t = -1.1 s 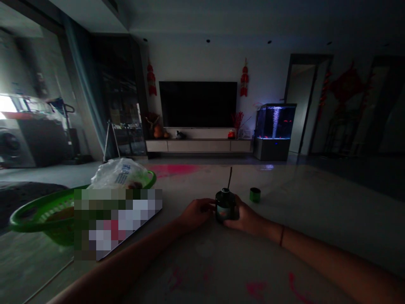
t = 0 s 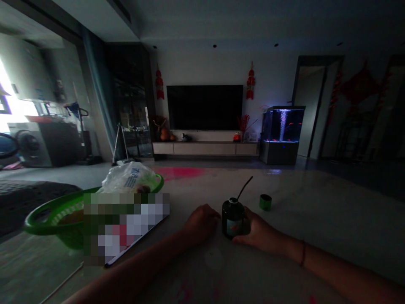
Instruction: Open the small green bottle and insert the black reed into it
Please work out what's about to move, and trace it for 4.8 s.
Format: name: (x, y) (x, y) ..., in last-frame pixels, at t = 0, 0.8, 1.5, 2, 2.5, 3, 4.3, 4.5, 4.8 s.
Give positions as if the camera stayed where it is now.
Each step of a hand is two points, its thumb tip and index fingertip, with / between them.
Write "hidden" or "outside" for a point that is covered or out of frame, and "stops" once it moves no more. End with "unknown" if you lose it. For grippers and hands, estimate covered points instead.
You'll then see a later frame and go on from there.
small green bottle: (232, 219) (229, 211) (225, 200) (223, 192) (222, 189) stops
black reed: (244, 188) (239, 183) (232, 175) (228, 171) (228, 166) (227, 166) (225, 169) (223, 168) (228, 164)
left hand: (215, 219)/(220, 218) (215, 237)/(214, 220) stops
right hand: (234, 243)/(230, 211) (228, 230)/(228, 204) (225, 216)/(224, 196) (222, 207)/(223, 192) (221, 203)/(221, 191) (221, 203)/(221, 191) (227, 172)/(224, 172) (224, 172)/(223, 170) (225, 168)/(225, 170)

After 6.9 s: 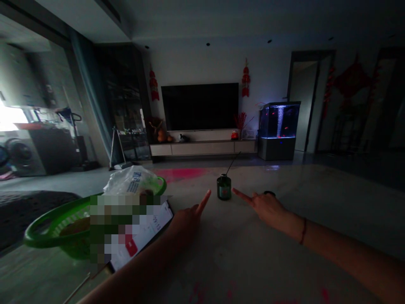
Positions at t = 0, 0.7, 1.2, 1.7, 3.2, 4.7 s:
black reed: (232, 163) (231, 165) (230, 162) (221, 160) (229, 159) (227, 161)
small translucent white tube: hidden hidden hidden hidden (222, 174) (226, 216)
left hand: (199, 215)/(206, 193) (199, 219)/(208, 197) (200, 220)/(208, 199) (198, 221)/(209, 203) (201, 219)/(201, 220) unknown
right hand: (259, 204)/(235, 190) (227, 178)/(221, 176) (224, 175)/(223, 177) (225, 176)/(223, 177) (220, 176)/(221, 176) (226, 164)/(230, 167)

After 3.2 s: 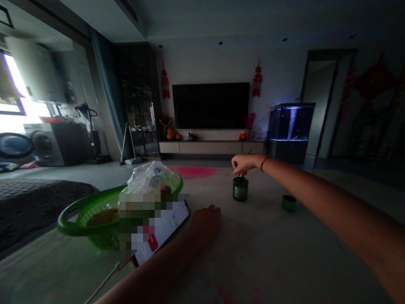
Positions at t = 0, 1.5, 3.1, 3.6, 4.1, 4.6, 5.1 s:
small green bottle: (240, 188) (240, 188) (240, 188) (240, 188) (240, 188) (239, 196) (241, 198)
black reed: (246, 158) (244, 161) (257, 231) stops
green bottle cap: (289, 203) (289, 203) (277, 205) (262, 169) (242, 174) (240, 179) (241, 180)
small translucent white tube: (240, 173) (244, 217) stops
right hand: (237, 175)/(238, 175) (243, 164)/(247, 167) (270, 203)/(271, 202) (265, 163)/(260, 165) (238, 177)/(241, 170) (238, 197)/(241, 175) (254, 170)/(240, 172)

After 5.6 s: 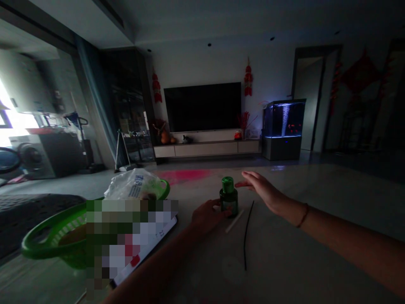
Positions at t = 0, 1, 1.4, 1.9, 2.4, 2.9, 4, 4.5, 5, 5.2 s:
small green bottle: (228, 202) (228, 192) stops
black reed: (246, 234) (246, 234) (243, 238) (248, 220) (252, 205) (250, 204) (255, 208) stops
green bottle cap: (227, 184) (227, 177) stops
small translucent white tube: (235, 221) (235, 221) (234, 221) (236, 208) (254, 203) (247, 201) hidden (241, 201) stops
left hand: (231, 211)/(223, 203) (214, 208)/(214, 195) (220, 206)/(217, 203) (224, 207)/(225, 201) (221, 207)/(220, 198) (221, 208)/(223, 207) (220, 208)/(221, 203) (212, 209)/(214, 213) (214, 222)/(217, 231) (211, 231)/(215, 240)
right hand: (244, 173)/(239, 175) (253, 210)/(244, 210) (248, 216)/(244, 217) (250, 206)/(253, 210) (256, 196)/(256, 198) (249, 193)/(244, 193) (230, 200)/(230, 186) (247, 197)/(249, 197) (264, 210)/(274, 213) (271, 218)/(280, 220)

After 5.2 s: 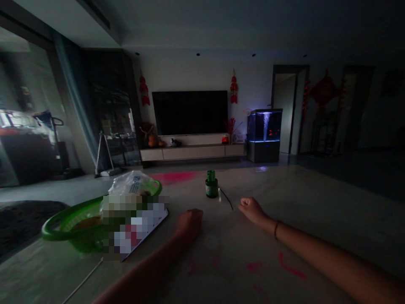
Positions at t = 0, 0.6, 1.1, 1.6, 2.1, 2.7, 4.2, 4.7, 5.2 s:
left hand: (196, 219)/(199, 225) (199, 223)/(201, 229) (201, 226)/(202, 233) (199, 222)/(199, 229) (200, 195)/(195, 220) (193, 194)/(192, 220) (200, 222)/(197, 228) stops
right hand: (242, 207)/(247, 207) (241, 214)/(246, 218) (239, 217)/(238, 222) (239, 216)/(238, 221) (240, 185)/(248, 205) (246, 187)/(256, 207) (204, 178)/(208, 173) (205, 180)/(209, 181) (207, 181)/(209, 182)

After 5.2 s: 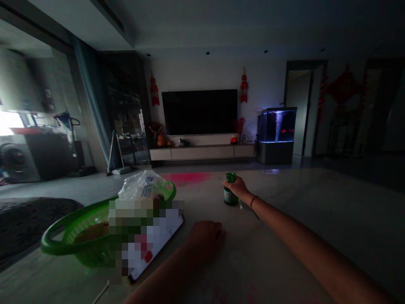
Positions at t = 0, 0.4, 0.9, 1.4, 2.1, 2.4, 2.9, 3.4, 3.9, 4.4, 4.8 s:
small green bottle: (230, 195) (231, 198) (233, 200) (236, 205) (238, 208) (239, 210) (242, 214) (243, 216) (245, 220) (248, 223) (248, 225)
green bottle cap: (231, 177) (233, 180) (234, 182) (237, 185) (239, 188) (240, 190) (243, 193) (244, 195) (246, 197) (249, 200) (249, 201)
right hand: (225, 183)/(228, 184) (226, 185)/(229, 186) (226, 187)/(231, 188) (225, 191)/(230, 191) (231, 204)/(235, 194) (232, 208)/(238, 195) (233, 213)/(239, 197) (232, 216)/(239, 197) (233, 220)/(240, 200) (235, 229)/(241, 205) (238, 227)/(240, 202)

